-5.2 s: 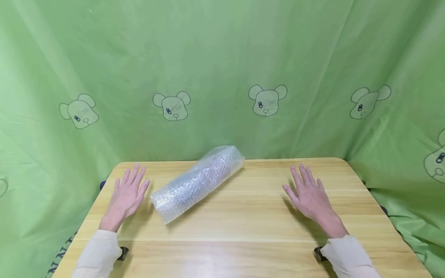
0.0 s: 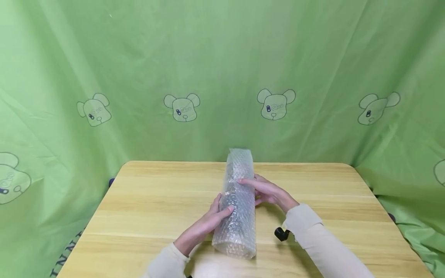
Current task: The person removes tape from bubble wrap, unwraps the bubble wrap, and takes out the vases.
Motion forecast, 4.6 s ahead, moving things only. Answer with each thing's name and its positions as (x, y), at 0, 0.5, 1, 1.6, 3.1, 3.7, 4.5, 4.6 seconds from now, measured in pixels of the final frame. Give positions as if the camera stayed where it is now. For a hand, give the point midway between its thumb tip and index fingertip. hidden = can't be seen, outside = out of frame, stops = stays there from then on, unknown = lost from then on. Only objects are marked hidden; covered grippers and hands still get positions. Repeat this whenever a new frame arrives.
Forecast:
right hand: (251, 178) (252, 180) (251, 179) (259, 171) (236, 197) (237, 197) (242, 194) (243, 194)

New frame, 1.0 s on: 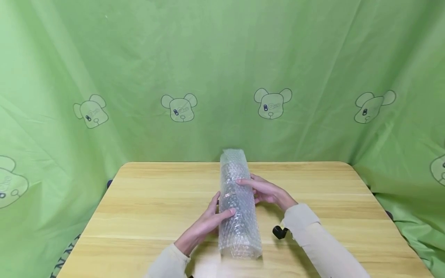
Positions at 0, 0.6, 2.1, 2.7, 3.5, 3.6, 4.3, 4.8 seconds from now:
clear bubble wrap sheet: (238, 204) (238, 204) (238, 204) (238, 204) (238, 203) (238, 204) (242, 202) (248, 205)
right hand: (249, 178) (258, 169) (235, 195) (236, 196) (241, 192) (242, 192) (266, 190) (283, 195)

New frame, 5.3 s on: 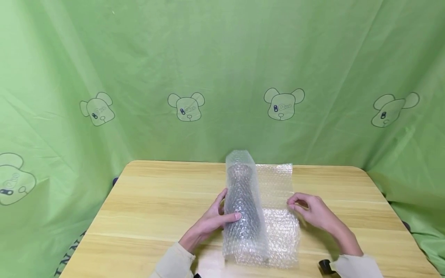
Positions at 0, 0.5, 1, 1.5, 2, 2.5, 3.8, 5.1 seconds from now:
clear bubble wrap sheet: (258, 210) (258, 210) (258, 209) (256, 210) (252, 209) (252, 210) (253, 208) (239, 208)
ribbed tinted glass vase: (242, 205) (242, 205) (241, 204) (239, 203) (234, 201) stops
left hand: (243, 199) (243, 199) (243, 199) (239, 201) (230, 204) (231, 204) (260, 209) (204, 197)
right hand: (299, 205) (297, 208) (295, 201) (286, 208) (283, 215) (283, 216) unknown

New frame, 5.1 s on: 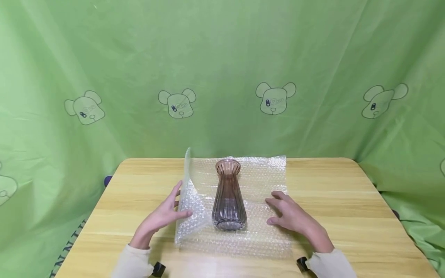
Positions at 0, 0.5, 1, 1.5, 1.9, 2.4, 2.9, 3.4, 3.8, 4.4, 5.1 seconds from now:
clear bubble wrap sheet: (234, 203) (228, 203) (224, 204) stops
left hand: (198, 194) (185, 198) (176, 204) (180, 194) (203, 195) (199, 199) (198, 207) (197, 208) (197, 209) (214, 190) (237, 175)

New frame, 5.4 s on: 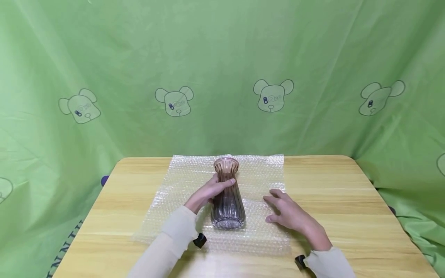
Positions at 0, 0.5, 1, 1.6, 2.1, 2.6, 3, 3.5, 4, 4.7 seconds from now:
clear bubble wrap sheet: (220, 203) (220, 203) (220, 203) (220, 207) (224, 211) (228, 216) (230, 221) stops
ribbed tinted glass vase: (227, 194) (227, 194) (226, 193) (227, 183) (224, 171) (223, 153) (226, 146) (231, 143) stops
left hand: (241, 178) (241, 181) (241, 179) (239, 168) (233, 156) (234, 144) (239, 139) (243, 139) stops

